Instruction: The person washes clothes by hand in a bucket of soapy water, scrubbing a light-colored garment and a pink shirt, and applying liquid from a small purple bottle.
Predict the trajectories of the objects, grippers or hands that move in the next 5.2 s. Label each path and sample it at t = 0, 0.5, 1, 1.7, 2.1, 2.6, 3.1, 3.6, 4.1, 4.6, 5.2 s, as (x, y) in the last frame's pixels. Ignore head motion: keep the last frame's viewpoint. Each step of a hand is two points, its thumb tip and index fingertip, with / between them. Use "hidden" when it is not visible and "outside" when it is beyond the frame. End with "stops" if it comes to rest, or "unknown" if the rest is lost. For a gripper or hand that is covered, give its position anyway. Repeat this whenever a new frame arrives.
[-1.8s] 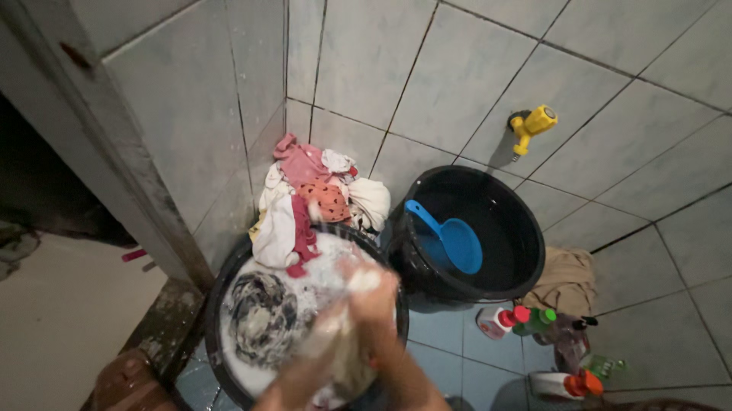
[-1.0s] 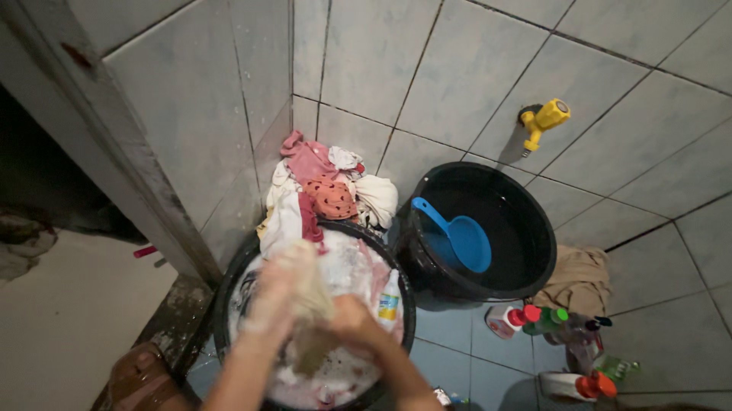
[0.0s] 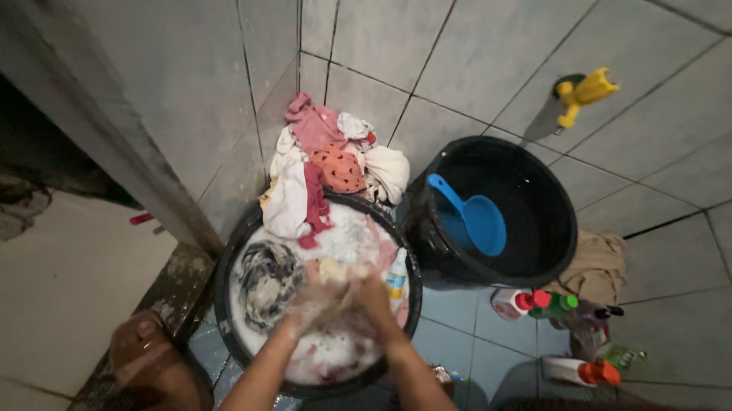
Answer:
pale yellow garment: (336, 280) (336, 311) (335, 253) (344, 264) (364, 266) (362, 274) (362, 257) (362, 247) (336, 139) stops
plain peach garment: hidden hidden hidden hidden hidden hidden hidden hidden (334, 359) (321, 251) (333, 246)
left hand: (335, 269)/(342, 270) (327, 345)/(326, 339) (313, 243)/(318, 241) (343, 263)/(349, 253) (332, 258)/(353, 252) (381, 270)/(371, 269) (380, 319)/(367, 305) (350, 280)/(326, 262) (331, 375)/(337, 353) (304, 205)/(325, 219) (284, 239)/(291, 236)
right hand: (349, 283)/(348, 277) (328, 347)/(318, 338) (344, 278)/(339, 259) (364, 251)/(350, 234) (345, 257)/(346, 250) (376, 247)/(363, 251) (340, 338)/(346, 343) (389, 210)/(368, 227) (342, 335)/(334, 327) (338, 280)/(338, 255) (399, 240)/(389, 242)

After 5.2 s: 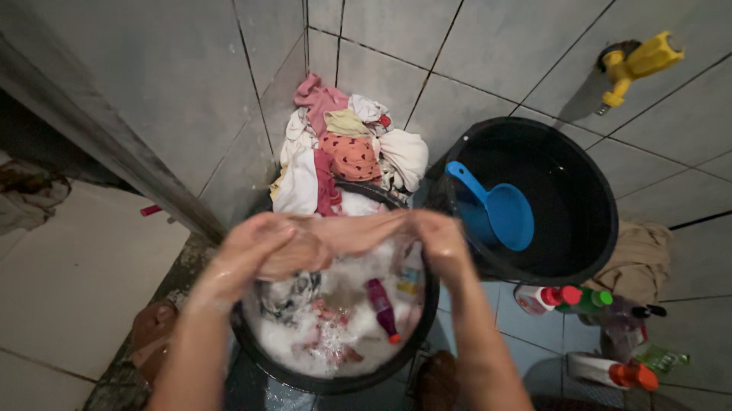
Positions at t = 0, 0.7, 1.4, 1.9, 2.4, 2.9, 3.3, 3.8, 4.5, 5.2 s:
plain peach garment: (341, 236) (343, 264) (328, 255) (318, 203) (362, 207) (353, 245) (353, 262) (389, 205) (350, 301) (345, 297)
small white bottle with yellow label: (411, 269) (411, 269) (411, 269) (411, 269) (411, 269) (411, 269) (411, 269) (411, 269) (411, 269) (394, 275)
left hand: (288, 229)/(297, 226) (277, 249)/(287, 256) (352, 194)/(348, 217) (214, 93)/(250, 121) (227, 97)/(258, 120) (320, 227)/(316, 227) (330, 287)/(342, 279) (308, 160)/(314, 151) (282, 270)/(286, 271) (286, 277)/(272, 248)
right hand: (411, 230)/(400, 232) (400, 242)/(403, 228) (334, 245)/(333, 230) (436, 204)/(432, 213) (513, 180)/(518, 174) (384, 244)/(380, 234) (351, 286)/(350, 274) (487, 176)/(476, 186) (399, 271)/(410, 274) (398, 268)/(402, 267)

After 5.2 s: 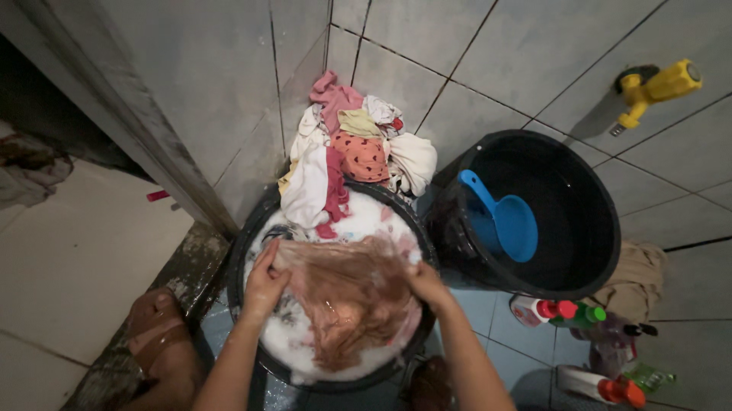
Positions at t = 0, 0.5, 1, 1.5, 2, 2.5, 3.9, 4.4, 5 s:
plain peach garment: (345, 295) (337, 299) (344, 305) (347, 302) (348, 309) (340, 310) (339, 311) (339, 310) (339, 290)
small white bottle with yellow label: (403, 280) (394, 280) (423, 275) (456, 279) (358, 261) (238, 288) (281, 308) (356, 269) (393, 237)
left hand: (288, 271)/(276, 240) (280, 282)/(263, 252) (288, 280)/(274, 244) (290, 277)/(280, 239) (300, 274)/(296, 238) (285, 278)/(284, 236) (284, 278)/(283, 237) (283, 271)/(278, 249) (298, 241)/(298, 232)
right hand: (400, 270)/(404, 269) (393, 294)/(385, 267) (419, 293)/(411, 268) (454, 297)/(449, 268) (384, 276)/(386, 244) (348, 262)/(355, 229) (383, 288)/(381, 265) (375, 272)/(381, 242) (407, 252)/(403, 232)

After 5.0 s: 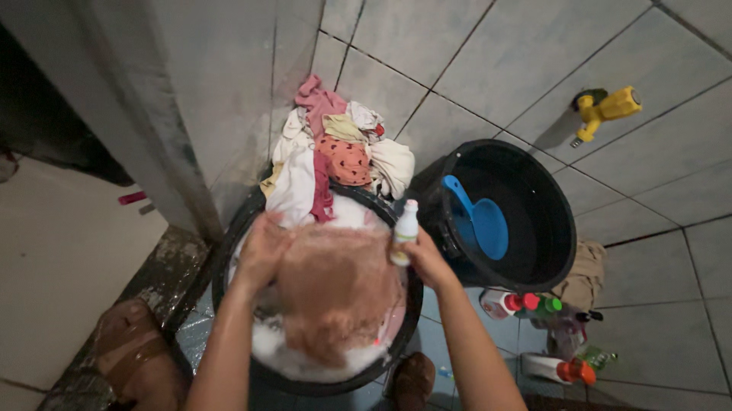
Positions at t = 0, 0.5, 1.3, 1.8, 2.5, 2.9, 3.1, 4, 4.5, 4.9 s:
plain peach garment: (335, 288) (337, 285) (323, 281) (321, 280) (316, 291) (310, 284) (314, 286) (315, 286) (318, 279) (321, 268)
small white bottle with yellow label: (404, 234) (400, 264) (370, 296) (371, 338) (269, 370) (330, 359) (357, 341) (344, 286) (361, 247) (338, 212)
left hand: (294, 240)/(292, 232) (303, 303)/(299, 292) (288, 294)/(294, 275) (294, 272)/(304, 264) (295, 272)/(285, 237) (292, 271)/(284, 235) (294, 277)/(285, 240) (291, 299)/(297, 302) (281, 276)/(293, 282) (280, 264)/(277, 263)
right hand: (401, 249)/(395, 230) (398, 272)/(412, 243) (404, 273)/(403, 246) (407, 304)/(403, 270) (361, 283)/(349, 251) (398, 294)/(385, 263) (409, 286)/(401, 263) (386, 257)/(383, 234) (394, 236)/(394, 217) (357, 217)/(354, 196)

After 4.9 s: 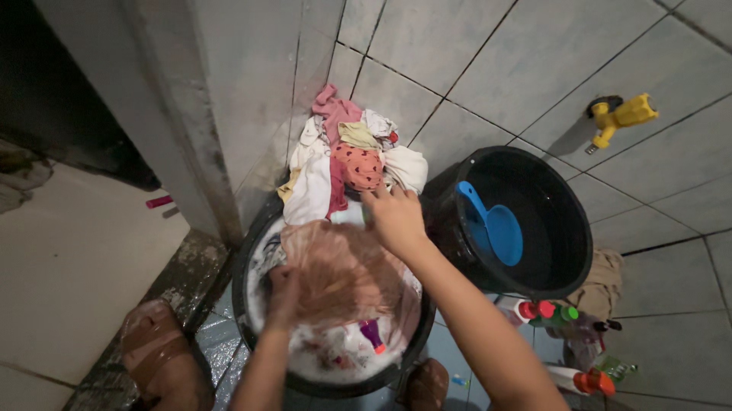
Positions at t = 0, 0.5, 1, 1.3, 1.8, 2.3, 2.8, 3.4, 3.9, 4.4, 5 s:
plain peach garment: (340, 272) (356, 273) (404, 183) (363, 192) (355, 194) stops
small white bottle with yellow label: (368, 213) (419, 222) (473, 222) (465, 254) (521, 244) stops
pink cartoon-print garment: hidden hidden (345, 340) (345, 340) (357, 337) (406, 253) (457, 275) (455, 256) (464, 260) (414, 255) (426, 265)
left hand: (297, 270)/(294, 269) (330, 277)/(339, 272) (346, 149)/(360, 150) (335, 225)/(325, 209) (355, 330)/(346, 328) (357, 224)/(364, 222) (348, 211)/(347, 209) (421, 256)/(414, 218) (419, 264)/(418, 267) (340, 214)/(355, 210) (353, 228)/(353, 205)
right hand: (373, 224)/(371, 203) (409, 243)/(406, 218) (411, 244)/(416, 222) (404, 263)/(409, 254) (370, 285)/(363, 285) (425, 247)/(402, 240) (456, 244)/(451, 237) (455, 247)/(432, 217) (442, 250)/(466, 191) (424, 256)/(430, 226) (456, 243)/(450, 217)

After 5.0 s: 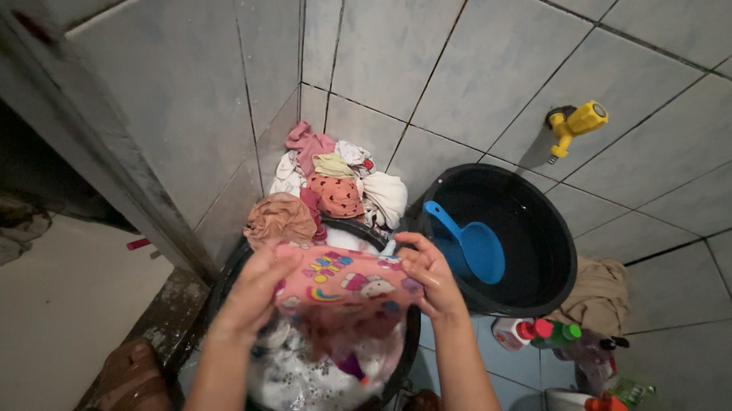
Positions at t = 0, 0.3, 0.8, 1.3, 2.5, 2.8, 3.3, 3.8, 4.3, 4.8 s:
pink cartoon-print garment: (345, 285) (324, 278) (312, 301) (320, 300) (315, 258) (332, 263) (317, 311) (321, 288) (312, 307) (312, 306)
small purple bottle: (349, 364) (349, 364) (349, 364) (349, 364) (349, 364) (349, 364) (349, 364) (349, 364) (349, 364) (332, 363)
left hand: (296, 256)/(301, 234) (275, 250)/(286, 242) (248, 272)/(251, 271) (306, 263)/(319, 253) (177, 230)/(226, 187) (225, 249)/(248, 205) (267, 286)/(253, 259) (251, 269)/(259, 264) (264, 287)/(248, 269) (264, 306)/(263, 316)
right hand: (403, 264)/(398, 239) (384, 301)/(380, 298) (367, 277)/(365, 276) (325, 302)/(298, 306) (422, 261)/(435, 208) (435, 239)/(434, 231) (374, 279)/(350, 290) (404, 255)/(397, 260) (374, 293)/(379, 282) (333, 372)/(330, 349)

